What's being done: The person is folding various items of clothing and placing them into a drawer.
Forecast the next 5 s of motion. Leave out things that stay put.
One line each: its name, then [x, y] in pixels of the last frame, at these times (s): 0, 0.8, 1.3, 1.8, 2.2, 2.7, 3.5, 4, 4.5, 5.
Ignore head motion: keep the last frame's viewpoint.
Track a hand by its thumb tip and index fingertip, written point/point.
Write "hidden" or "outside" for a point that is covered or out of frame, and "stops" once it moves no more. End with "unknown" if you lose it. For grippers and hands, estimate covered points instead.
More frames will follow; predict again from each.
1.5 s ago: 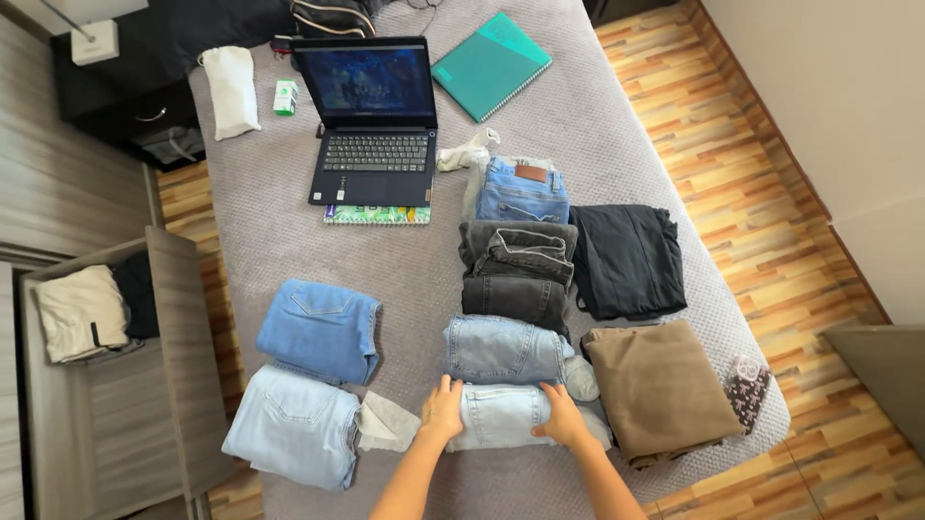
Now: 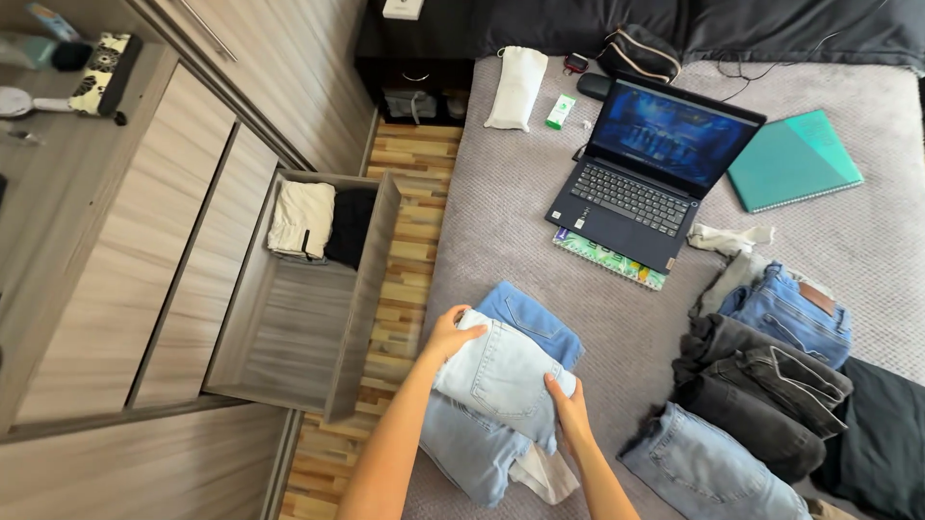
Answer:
pale blue folded jeans: [502, 376] [505, 359] [512, 349] stops
faded grey-blue folded jeans: [711, 469] [711, 469] [698, 461] [697, 479] [694, 485] outside [485, 425] [484, 409] [470, 404] [432, 418]
left hand: [483, 328]/[469, 307] [490, 332]/[471, 298] [675, 467]/[679, 407] [656, 466]/[682, 418] [648, 467]/[665, 448] [610, 517]/[627, 486] [461, 377]/[466, 353] [497, 405]/[475, 367] [508, 406]/[488, 373] [700, 440]/[703, 403]
right hand: [549, 375]/[558, 373] [532, 393]/[563, 377] [727, 469]/[772, 460] outside/[773, 481] outside/[772, 508] outside/[722, 499] [519, 438]/[526, 420] [525, 415]/[532, 409] [581, 447]/[589, 437] [777, 462]/[804, 459]

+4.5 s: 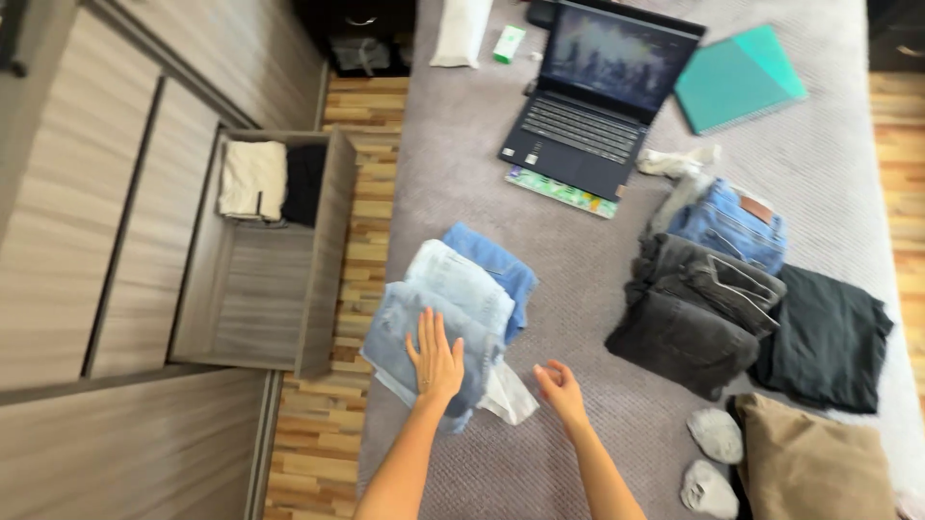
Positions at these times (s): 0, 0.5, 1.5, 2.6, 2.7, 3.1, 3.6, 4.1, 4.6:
faded grey-blue folded jeans: [431, 347] [395, 367] stops
black folded jeans: [681, 344] [681, 344] [662, 364] [428, 335] [426, 335] [454, 324] [425, 309] [438, 311] [438, 311]
dark grey jeans with light seams: [713, 282] [713, 282] [713, 282] [713, 282] [713, 282] [713, 282] [713, 282] [692, 274] [683, 295]
left hand: [462, 341]/[439, 313] [643, 350]/[645, 317] [629, 375]/[639, 353] [420, 338]/[387, 277] [437, 353]/[410, 293] [477, 343]/[456, 292] [523, 316]/[491, 267] [652, 325]/[641, 279] [639, 347]/[627, 312]
right hand: [536, 372]/[547, 364] [718, 363]/[743, 358] [689, 408]/[706, 374] [467, 334]/[474, 315] [463, 333]/[472, 315] [494, 325]/[526, 324] [615, 332]/[633, 333] [702, 300]/[738, 249] [696, 303]/[727, 266]

